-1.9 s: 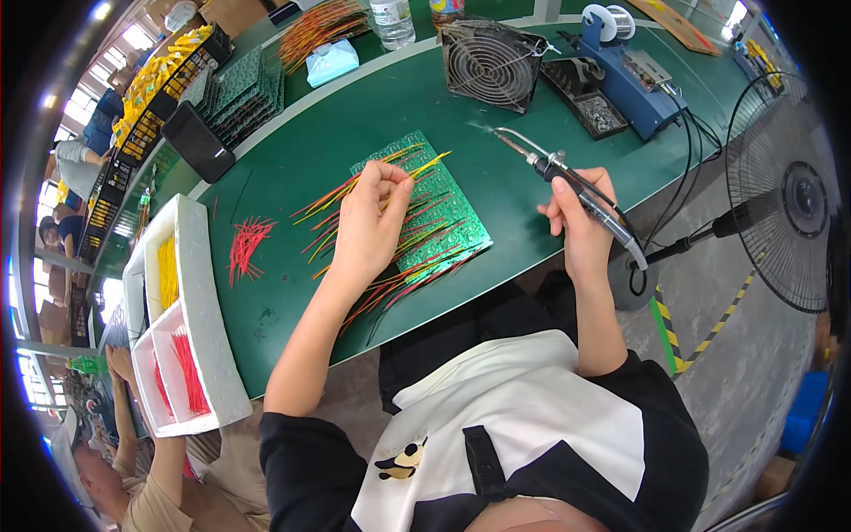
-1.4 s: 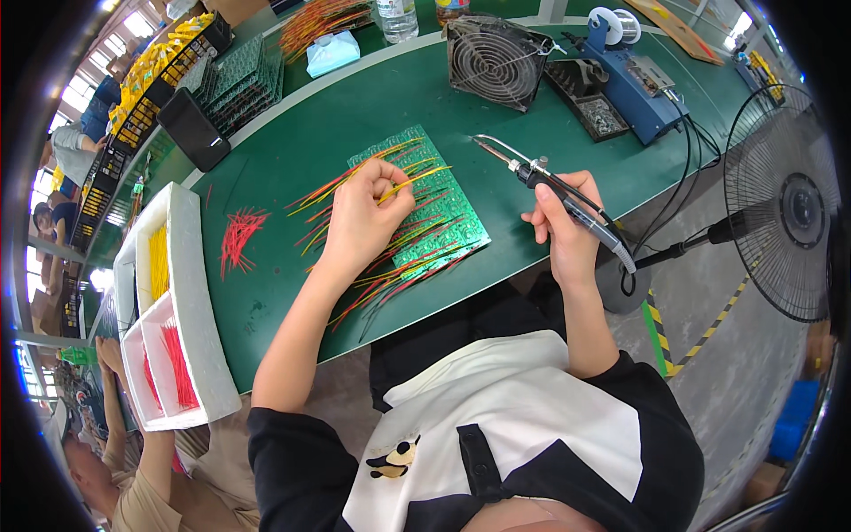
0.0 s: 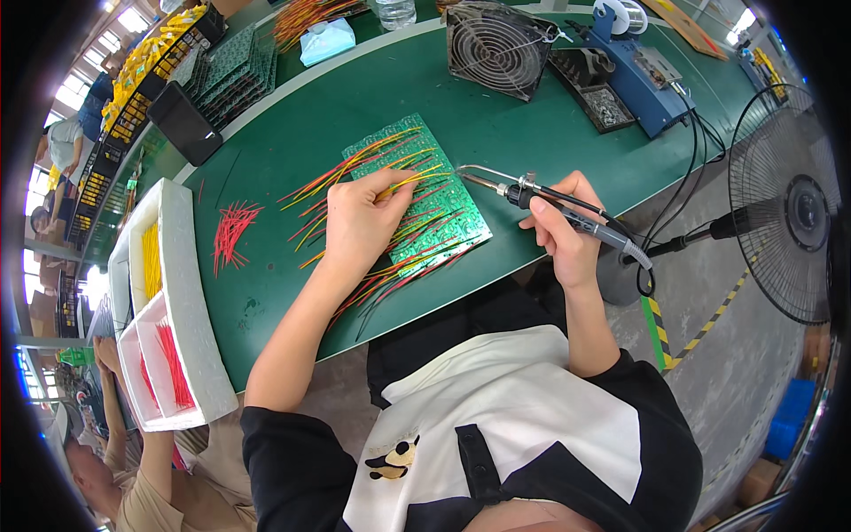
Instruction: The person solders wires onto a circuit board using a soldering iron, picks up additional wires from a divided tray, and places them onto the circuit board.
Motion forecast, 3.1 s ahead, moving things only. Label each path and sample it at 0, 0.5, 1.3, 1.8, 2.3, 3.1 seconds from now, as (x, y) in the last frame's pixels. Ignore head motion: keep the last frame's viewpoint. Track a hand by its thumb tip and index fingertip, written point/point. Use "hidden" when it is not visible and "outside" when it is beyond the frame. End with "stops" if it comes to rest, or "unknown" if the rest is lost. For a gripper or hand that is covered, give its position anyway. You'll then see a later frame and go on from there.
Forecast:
soldering iron with solder feed tube: (548, 205) (546, 205) (586, 160) (586, 151) (590, 151) (595, 167)
small bunch of yellow wires: (403, 184) (402, 183) (376, 149) (398, 161) (439, 207) (431, 212)
left hand: (408, 185)/(405, 178) (409, 185)/(406, 175) (373, 161)/(374, 167) (397, 174)/(386, 179) (433, 209)/(425, 207) (429, 216)/(420, 217)
right hand: (534, 199)/(551, 205) (537, 195)/(549, 206) (577, 150)/(584, 159) (563, 139)/(573, 147) (573, 138)/(581, 146) (583, 160)/(592, 166)

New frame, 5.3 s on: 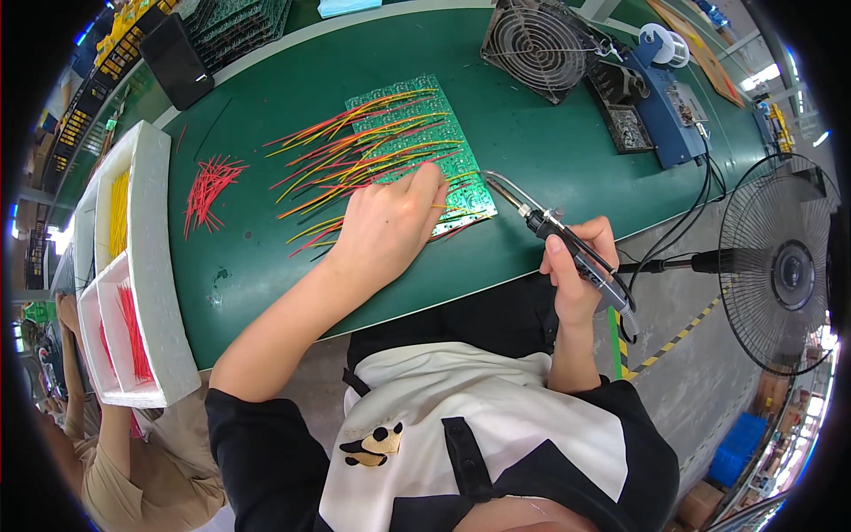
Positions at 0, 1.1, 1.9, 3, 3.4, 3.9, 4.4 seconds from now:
soldering iron with solder feed tube: (561, 239) (613, 184) (611, 186) (556, 212) (556, 212) (552, 214) (579, 191)
green circuit board panel: (419, 153) (419, 153) (402, 115) (408, 182) stops
small bunch of yellow wires: (441, 190) (471, 247) (420, 137) (428, 158) stops
left hand: (440, 192)/(427, 193) (456, 228)/(448, 231) (415, 162)/(407, 163) (423, 166)/(409, 167) stops
right hand: (550, 237)/(568, 237) (603, 177)/(610, 183) (606, 182)/(610, 186) (548, 204)/(558, 211) (548, 206)/(560, 214) (541, 205)/(556, 214) (580, 185)/(588, 192)

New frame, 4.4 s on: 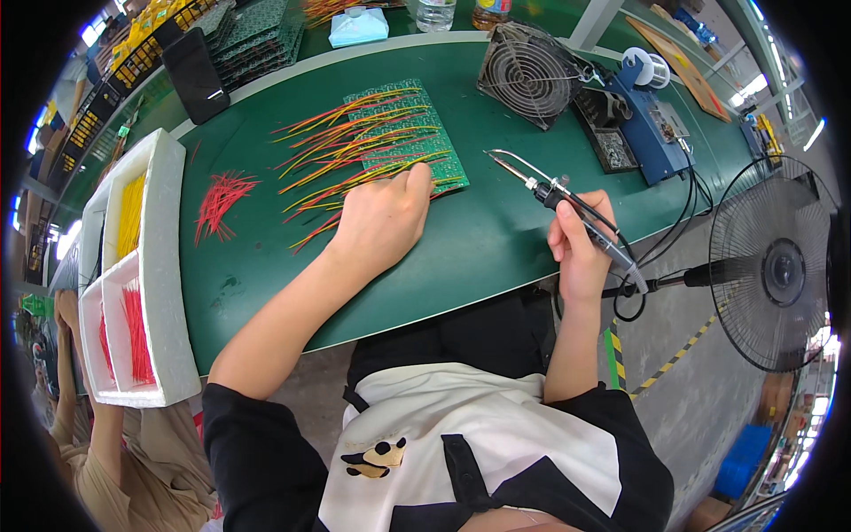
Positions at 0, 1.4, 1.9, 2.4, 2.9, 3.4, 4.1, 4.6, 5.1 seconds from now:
soldering iron with solder feed tube: (566, 207) (582, 184) (578, 183) (583, 184) (582, 181) (582, 180) (581, 179) (577, 179) (572, 187)
small bunch of red wires: hidden (131, 319) (118, 311) (110, 326) (112, 322) (110, 326) (111, 324) (101, 331) (91, 376)
left hand: (428, 189)/(413, 193) (143, 319)/(133, 310) (118, 313)/(119, 310) (105, 318)/(105, 315) (108, 317)/(111, 314) (101, 322)/(104, 317) (102, 320)/(107, 315) (99, 326)/(102, 322) (96, 375)/(105, 366)
right hand: (567, 201)/(575, 208) (582, 179)/(580, 185) (582, 181)/(581, 185) (583, 181)/(582, 190) (586, 180)/(583, 187) (586, 177)/(583, 185) (586, 177)/(583, 183) (583, 179)/(579, 183) (567, 179)/(571, 183)

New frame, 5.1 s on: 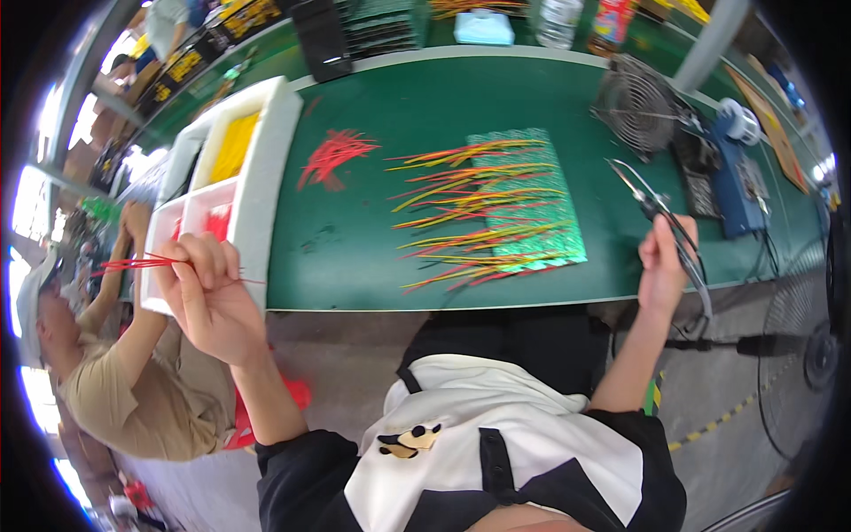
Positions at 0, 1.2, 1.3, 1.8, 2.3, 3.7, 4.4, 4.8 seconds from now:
soldering iron with solder feed tube: (665, 223) (676, 230) (679, 234) (678, 234) (677, 233) hidden (673, 239) (675, 234)
small bunch of red wires: (166, 262) (514, 130) (514, 133) (500, 120) (500, 103) (487, 105) (492, 109) (523, 122)
left hand: (172, 262)/(186, 258) (518, 134)/(510, 133) (519, 143)/(509, 140) (516, 139)/(510, 132) (512, 112)/(506, 116) (512, 116)/(505, 112) (507, 113)/(496, 127) (534, 134)/(529, 137)

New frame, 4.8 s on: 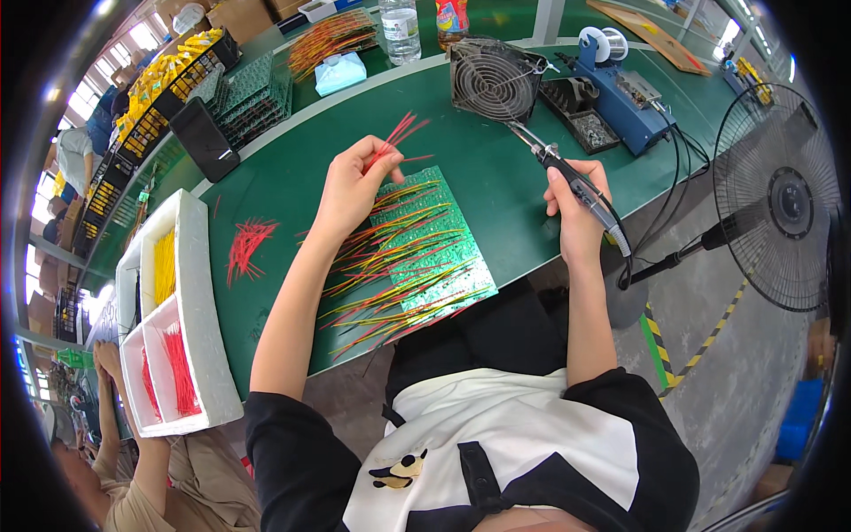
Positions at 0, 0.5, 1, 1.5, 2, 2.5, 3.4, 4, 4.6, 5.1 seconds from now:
soldering iron with solder feed tube: (569, 178) (560, 170) (543, 186) (543, 188) (541, 194) (538, 199) (530, 200) stops
small bunch of red wires: (384, 150) (390, 165) (403, 176) (406, 181) (406, 182) (407, 183) (410, 181) (409, 179) (412, 186) (413, 186)
left hand: (397, 156)/(395, 161) (399, 181)/(399, 177) (402, 189)/(402, 181) stops
right hand: (551, 168)/(561, 167) (552, 166)/(556, 168) (528, 182)/(538, 184) (531, 183)/(540, 185) (529, 188)/(542, 196) (525, 191)/(539, 201) (516, 193)/(529, 200) (520, 191)/(532, 200) unknown

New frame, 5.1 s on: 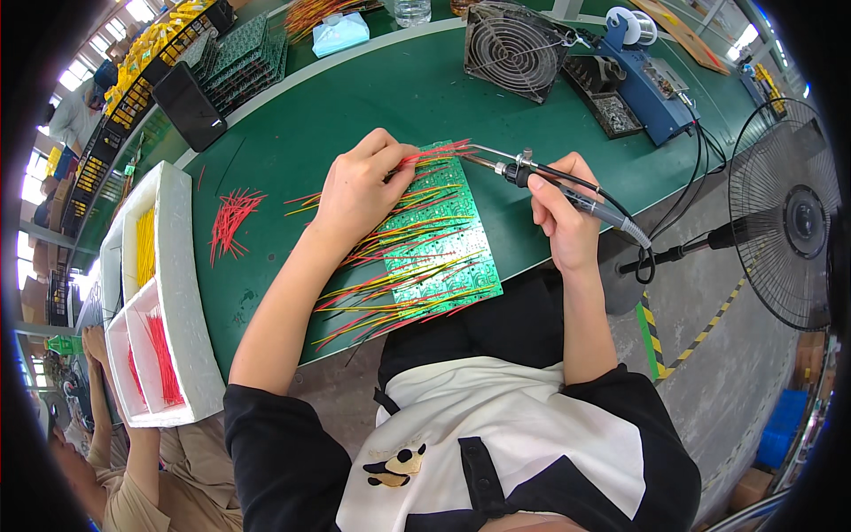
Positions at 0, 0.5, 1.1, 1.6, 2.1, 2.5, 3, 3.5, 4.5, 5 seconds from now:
soldering iron with solder feed tube: (549, 185) (551, 184) (553, 183) (551, 185) (549, 185) (552, 183) (553, 184) (555, 184) (572, 181) (589, 193)
small bunch of red wires: (419, 157) (420, 159) (419, 159) (419, 159) (419, 158) (419, 159) (421, 160) (422, 161) (392, 131) (396, 149)
left hand: (409, 163)/(413, 154) (409, 165)/(411, 157) (408, 165)/(413, 157) (413, 165)/(411, 161) (412, 164)/(410, 161) (410, 166)/(410, 161) (410, 166)/(410, 159) (410, 167)/(410, 160) (385, 144)/(384, 144) (395, 164)/(395, 163)

